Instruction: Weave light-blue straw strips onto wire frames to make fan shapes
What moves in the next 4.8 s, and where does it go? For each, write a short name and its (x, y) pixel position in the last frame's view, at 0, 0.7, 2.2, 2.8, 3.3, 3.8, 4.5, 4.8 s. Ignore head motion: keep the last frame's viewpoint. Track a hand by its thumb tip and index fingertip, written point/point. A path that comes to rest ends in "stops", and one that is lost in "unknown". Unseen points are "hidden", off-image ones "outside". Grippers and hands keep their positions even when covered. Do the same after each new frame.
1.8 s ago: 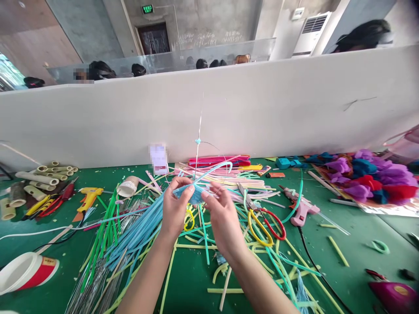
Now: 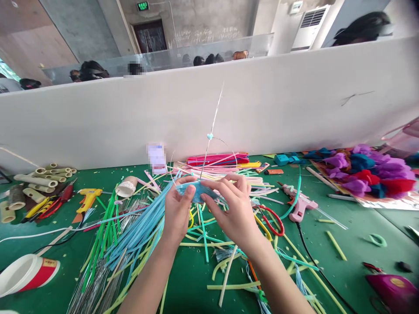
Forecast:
wire frame with woven light-blue fan: (196, 190) (188, 186) (176, 184) (188, 192) (185, 191) (183, 190) (172, 183) (167, 185)
scissors with red and yellow handles: (264, 218) (264, 218) (264, 218) (264, 218) (264, 218) (264, 218) (264, 218) (249, 214)
light-blue straw strip: hidden hidden (222, 209) (229, 233) (242, 254) (211, 154) (180, 142) (185, 139)
left hand: (195, 184)/(194, 180) (190, 180)/(187, 180) (181, 177)/(180, 177) (193, 184)/(191, 187) (191, 183)/(191, 186) (193, 185)/(192, 185) (179, 177)/(183, 177) (172, 177)/(178, 175)
right hand: (205, 194)/(202, 183) (208, 187)/(206, 193) (217, 195)/(208, 186) (207, 205)/(202, 196) (201, 201)/(201, 198) (201, 196)/(206, 198) (240, 206)/(240, 202) (267, 229)/(260, 209)

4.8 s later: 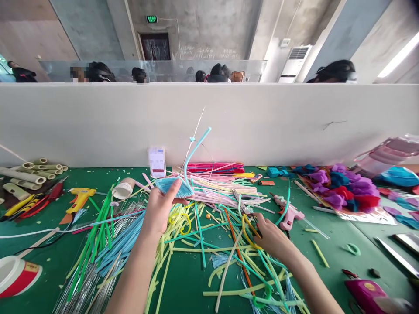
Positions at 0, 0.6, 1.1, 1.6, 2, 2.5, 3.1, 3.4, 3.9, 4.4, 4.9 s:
wire frame with woven light-blue fan: (175, 188) (166, 188) (169, 192) (175, 193) (176, 196) (175, 194) (176, 193) (172, 193) (169, 195) (175, 196) (177, 198)
scissors with red and yellow handles: (247, 219) (255, 211) (217, 220) (205, 221) (203, 224) (205, 221) (206, 222) (215, 219) (250, 214) (227, 205) (225, 201)
light-blue straw strip: (195, 147) (196, 156) (204, 167) (209, 171) (211, 177) (209, 176) (211, 175) (202, 168) hidden hidden hidden
left hand: (182, 180)/(184, 179) (157, 173)/(173, 183) (160, 176)/(176, 190) (168, 178)/(177, 193) (170, 178)/(174, 194) (170, 179)/(175, 195) (171, 178)/(182, 193) (168, 176)/(180, 188) (175, 191)/(178, 180) (183, 202)/(184, 185) (185, 204)/(187, 188)
right hand: (260, 235)/(253, 217) (254, 223)/(259, 204) (223, 232)/(227, 210) (212, 232)/(215, 210) (212, 233)/(213, 213) (217, 226)/(214, 211) (209, 229)/(215, 216) (220, 225)/(222, 215) (244, 228)/(256, 195) (237, 210)/(233, 193) (232, 209)/(231, 191)

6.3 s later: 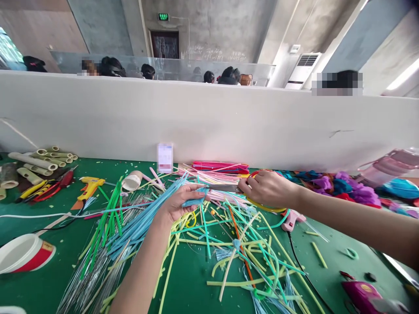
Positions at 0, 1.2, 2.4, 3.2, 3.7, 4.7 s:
wire frame with woven light-blue fan: (195, 196) (190, 205) (193, 194) (203, 186) (209, 192) (213, 199)
scissors with red and yellow handles: (241, 186) (238, 223) (244, 231) stops
left hand: (206, 194)/(209, 189) (205, 197)/(202, 202) (205, 194)/(204, 195) (191, 186)/(191, 184) (199, 191)/(196, 195) (185, 179)/(182, 176)
right hand: (246, 182)/(245, 185) (239, 227)/(239, 220) (235, 243)/(214, 224) (220, 190)/(217, 201) (221, 189)/(221, 198) (222, 196)/(221, 200)

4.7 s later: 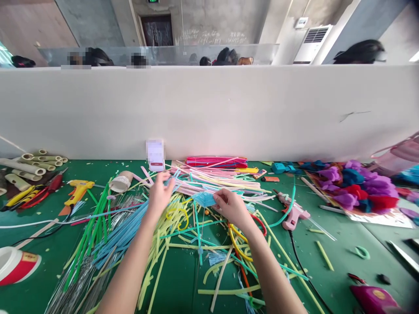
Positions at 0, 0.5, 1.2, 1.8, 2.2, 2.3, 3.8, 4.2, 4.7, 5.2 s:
wire frame with woven light-blue fan: (205, 200) (206, 201) (205, 206) (207, 207) (207, 207) (207, 207) (199, 202) (177, 205) (207, 227) (207, 227)
left hand: (174, 179)/(172, 175) (158, 171)/(156, 168) (160, 179)/(161, 172) (159, 179)/(161, 172) (154, 176)/(153, 169) (151, 173)/(149, 166) (208, 200)/(213, 200) (183, 200)/(184, 197) (181, 205)/(181, 211) (192, 230)/(188, 231)
right hand: (214, 196)/(214, 200) (219, 198)/(217, 202) (218, 203)/(215, 203) (221, 204)/(220, 203) (222, 204)/(221, 202) (222, 204)/(221, 202) (214, 195)/(213, 186) (247, 213)/(245, 214) (235, 216)/(233, 214) (232, 197)/(231, 198)

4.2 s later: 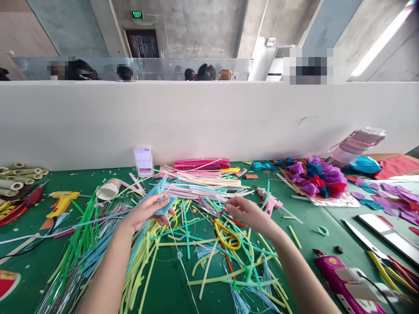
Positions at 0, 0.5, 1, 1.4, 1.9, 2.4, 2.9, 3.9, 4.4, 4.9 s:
wire frame with woven light-blue fan: (165, 206) (194, 224) (194, 224) (194, 224) (194, 224) (193, 228) (189, 232) (182, 194) (180, 197) (181, 197)
light-blue straw strip: hidden hidden hidden (218, 199) (217, 223) (208, 235) (202, 235) (189, 186) stops
left hand: (169, 199)/(171, 197) (168, 204)/(168, 210) (179, 226)/(176, 228) (178, 229)/(177, 226) (176, 227)/(175, 223) (187, 238)/(185, 228) (188, 242)/(188, 228) (179, 192)/(178, 191) (176, 190)/(175, 193) (178, 190)/(179, 192)
right hand: (226, 205)/(226, 207) (218, 210)/(217, 209) (215, 194)/(215, 195) (224, 212)/(223, 202) (214, 230)/(212, 209) (199, 244)/(200, 223) (194, 240)/(195, 223) (179, 189)/(180, 186) stops

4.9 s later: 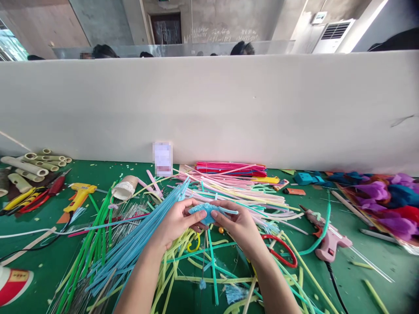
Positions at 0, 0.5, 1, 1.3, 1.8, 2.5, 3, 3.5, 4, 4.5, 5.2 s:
wire frame with woven light-blue fan: (206, 213) (224, 196) (209, 189) (202, 185) (206, 185) (204, 201) (208, 197) (207, 206) (209, 207) (208, 212) (207, 214)
light-blue straw strip: (226, 210) (250, 202) (268, 197) (263, 208) (242, 205) (218, 212) (211, 208) (208, 213) (211, 212) (211, 214) (210, 219)
left hand: (208, 212)/(207, 209) (207, 205)/(206, 209) (209, 209)/(209, 211) (203, 204)/(201, 201) (210, 206)/(202, 193) (196, 217)/(198, 214) (196, 207)/(198, 211) (195, 208)/(196, 212) (207, 210)/(209, 211) (210, 210)/(211, 210) (212, 214)/(210, 203)
right hand: (212, 211)/(210, 204) (237, 195)/(237, 189) (270, 192)/(250, 186) (258, 199)/(243, 201) (238, 199)/(232, 200) (227, 206)/(223, 211) (227, 210)/(225, 209) (221, 216)/(216, 216) (217, 212)/(210, 210) (216, 213)/(213, 215) (215, 217)/(211, 221)

